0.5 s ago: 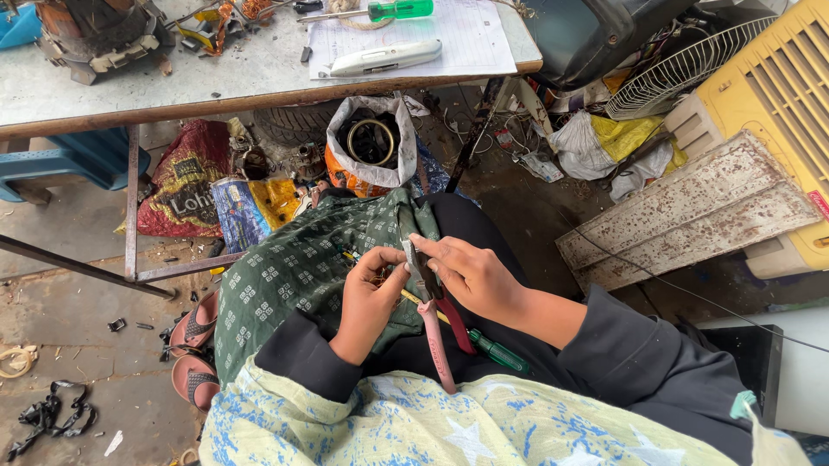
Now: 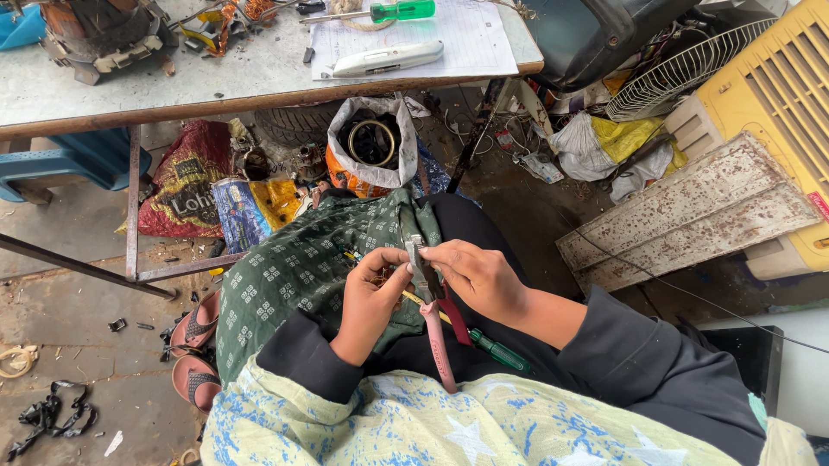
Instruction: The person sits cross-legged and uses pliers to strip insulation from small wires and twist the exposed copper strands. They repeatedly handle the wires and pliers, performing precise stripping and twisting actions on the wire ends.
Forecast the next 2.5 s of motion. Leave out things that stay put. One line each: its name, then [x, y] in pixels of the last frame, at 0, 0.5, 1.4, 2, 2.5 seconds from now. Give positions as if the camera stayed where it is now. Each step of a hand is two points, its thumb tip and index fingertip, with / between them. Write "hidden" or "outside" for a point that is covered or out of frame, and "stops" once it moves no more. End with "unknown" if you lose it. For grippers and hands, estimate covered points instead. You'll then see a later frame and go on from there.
pliers with pink and red handles: [434, 306] [434, 305] [428, 305] [434, 278] [430, 279]
small bunch of copper wires: [382, 274] [388, 277] [375, 278] [359, 274] [354, 279]
left hand: [410, 267]/[410, 262] [410, 268]/[419, 260] [404, 270]/[412, 263] [389, 258]/[394, 248] [384, 262]/[389, 257]
right hand: [437, 266]/[426, 250] [437, 265]/[431, 258] [429, 386]/[438, 279] [445, 328]/[426, 293] [428, 314]/[405, 301]

